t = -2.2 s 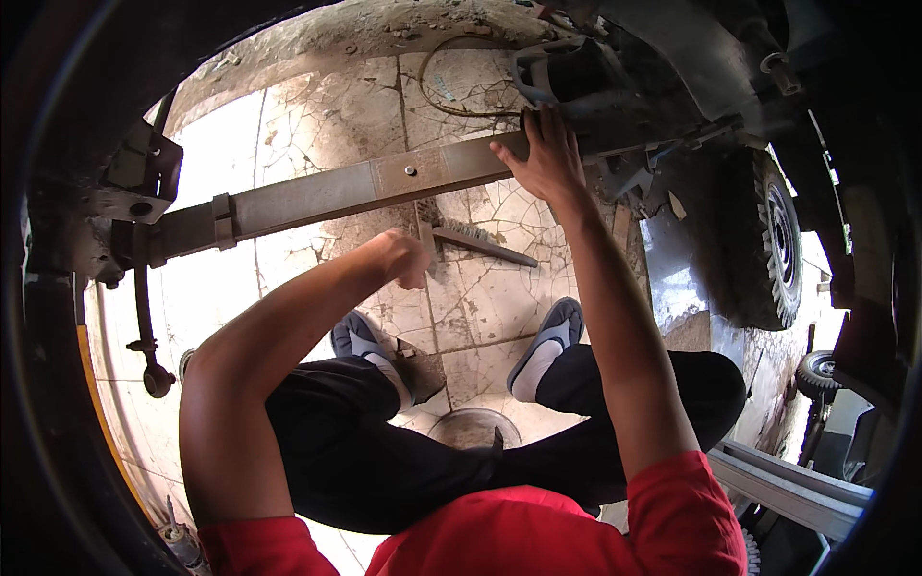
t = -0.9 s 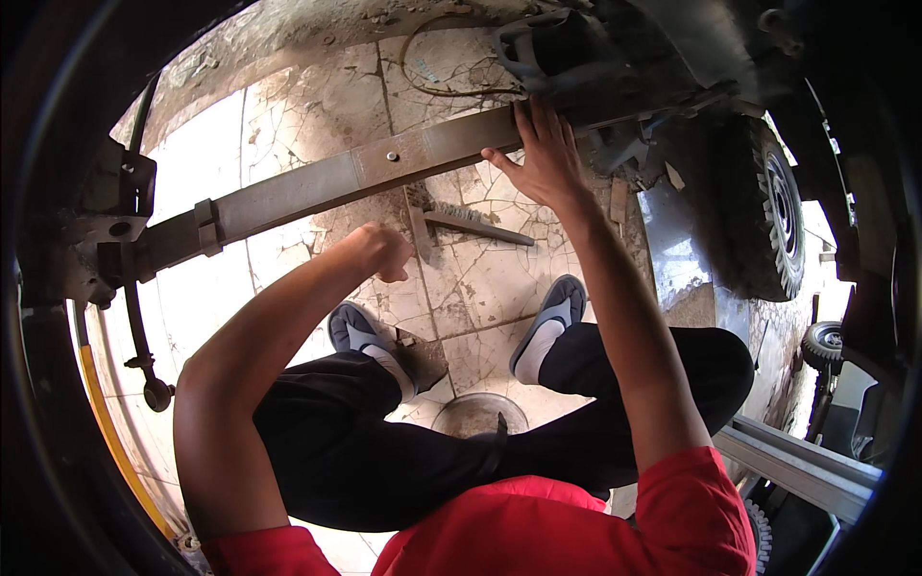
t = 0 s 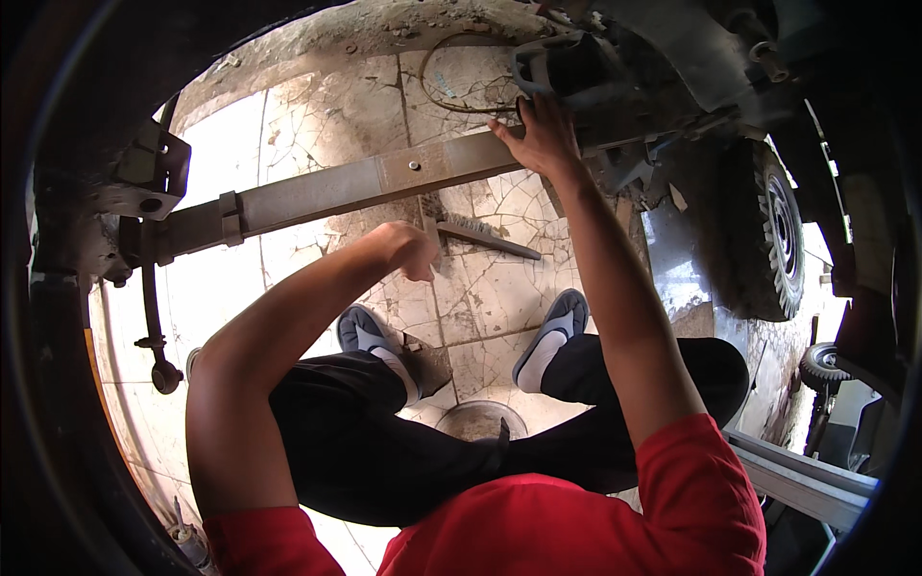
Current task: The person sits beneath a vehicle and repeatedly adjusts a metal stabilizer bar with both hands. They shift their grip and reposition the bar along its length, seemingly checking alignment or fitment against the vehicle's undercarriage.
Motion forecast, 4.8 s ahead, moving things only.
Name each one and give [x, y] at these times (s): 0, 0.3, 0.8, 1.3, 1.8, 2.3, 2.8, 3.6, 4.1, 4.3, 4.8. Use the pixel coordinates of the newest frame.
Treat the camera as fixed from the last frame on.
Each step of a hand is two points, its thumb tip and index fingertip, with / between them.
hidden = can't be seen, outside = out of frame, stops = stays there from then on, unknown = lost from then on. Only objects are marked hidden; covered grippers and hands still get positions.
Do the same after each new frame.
reddish-brown sandpaper piece: hidden hidden hidden hidden hidden [546, 238] [532, 253] [501, 283] [572, 224] [565, 139] [543, 138]
left hand: [426, 280]/[422, 262] [423, 281]/[418, 261] [420, 282]/[420, 260] [418, 285]/[412, 270] [425, 283]/[417, 270] [512, 245]/[504, 206] [508, 236]/[506, 233] [485, 267]/[493, 262] [508, 244]/[494, 212] [480, 291]/[487, 262] [447, 277]/[444, 254]
right hand: [491, 132]/[526, 94] [499, 166]/[536, 118] [500, 172]/[535, 122] [494, 163]/[532, 116] [508, 180]/[520, 127] [562, 237]/[554, 220] [581, 252]/[561, 233] [607, 262]/[577, 212] [563, 221]/[572, 208] [557, 158]/[557, 132] [545, 164]/[541, 130]

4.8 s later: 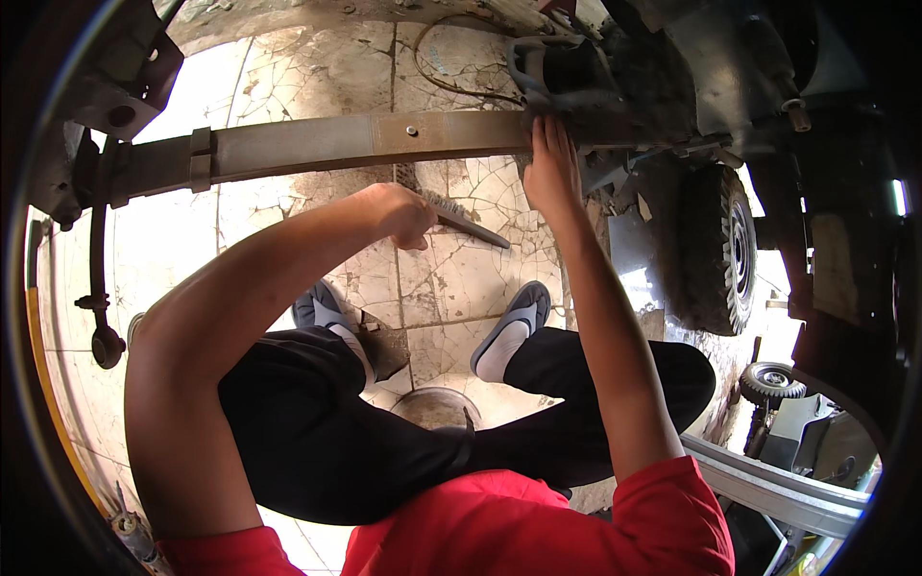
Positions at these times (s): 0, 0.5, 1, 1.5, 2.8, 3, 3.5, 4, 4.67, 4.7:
reddish-brown sandpaper piece: [539, 127] [544, 141] [556, 137] [561, 140] [557, 124] [547, 143] [552, 127] [551, 126] [549, 150] [547, 148]
left hand: [421, 253]/[417, 229] [408, 253]/[412, 227] [402, 252]/[396, 238] [397, 239]/[390, 228] [402, 252]/[402, 229] [394, 247]/[392, 216] [388, 243]/[385, 224] [388, 242]/[382, 226] [377, 251]/[374, 231] [378, 250]/[376, 230]
right hand: [535, 152]/[538, 119] [535, 157]/[537, 123] [549, 160]/[549, 129] [540, 183]/[553, 132] [542, 153]/[548, 116] [535, 177]/[544, 131] [531, 157]/[537, 117] [513, 174]/[537, 119] [504, 189]/[534, 134] [506, 186]/[536, 132]

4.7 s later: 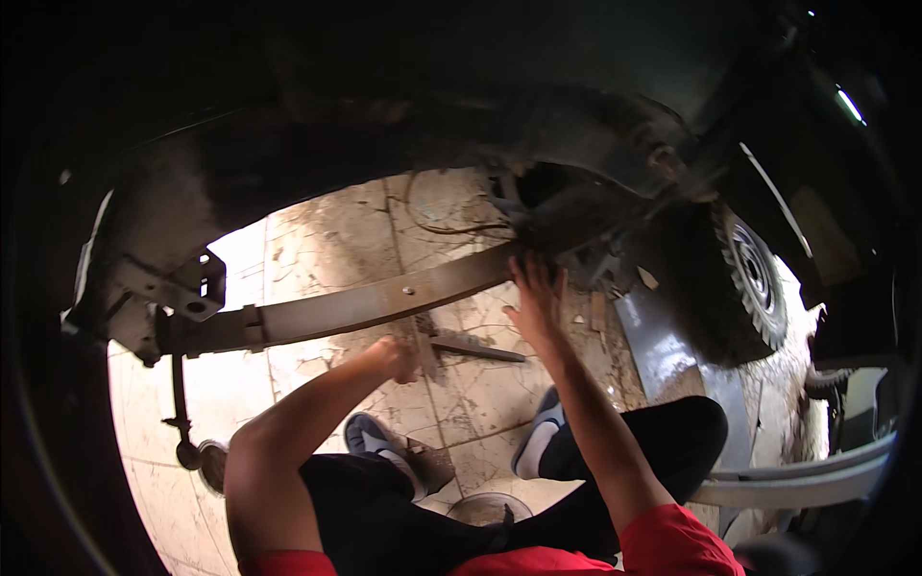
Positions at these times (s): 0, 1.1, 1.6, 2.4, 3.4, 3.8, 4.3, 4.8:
reddish-brown sandpaper piece: [530, 262] [529, 248] [531, 252] [524, 231] [527, 234] [532, 248] stops
left hand: [413, 380]/[409, 364] [415, 381]/[411, 365] [416, 380]/[414, 364] [418, 379]/[417, 363] [412, 316]/[409, 253] [407, 320]/[409, 256] stops
right hand: [507, 305]/[515, 252] [508, 302]/[516, 246] [512, 303]/[516, 246] [503, 291]/[511, 230] [510, 289]/[511, 234] [517, 297]/[513, 246] stops

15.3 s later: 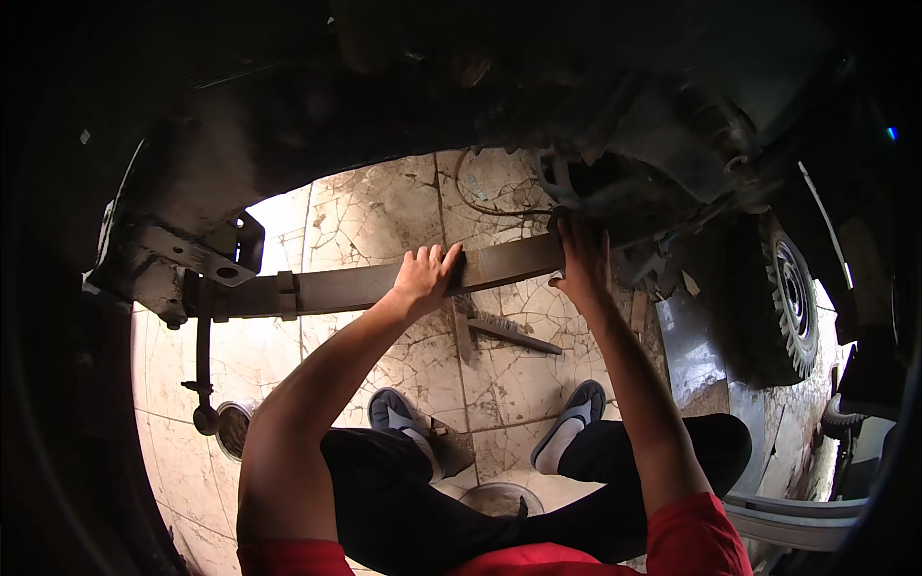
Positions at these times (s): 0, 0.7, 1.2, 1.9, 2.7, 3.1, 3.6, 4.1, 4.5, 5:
reddish-brown sandpaper piece: [575, 226] [575, 229] [576, 233] [578, 238] [569, 236] [578, 257] [581, 238] [581, 244] [576, 232] [577, 226]
right hand: [553, 285]/[563, 220] [555, 289]/[564, 225] [557, 284]/[565, 224] [560, 292]/[567, 232] [556, 291]/[555, 234] [559, 297]/[565, 239] [556, 289]/[565, 230] [557, 291]/[566, 231] [553, 284]/[563, 224] [552, 283]/[562, 222]

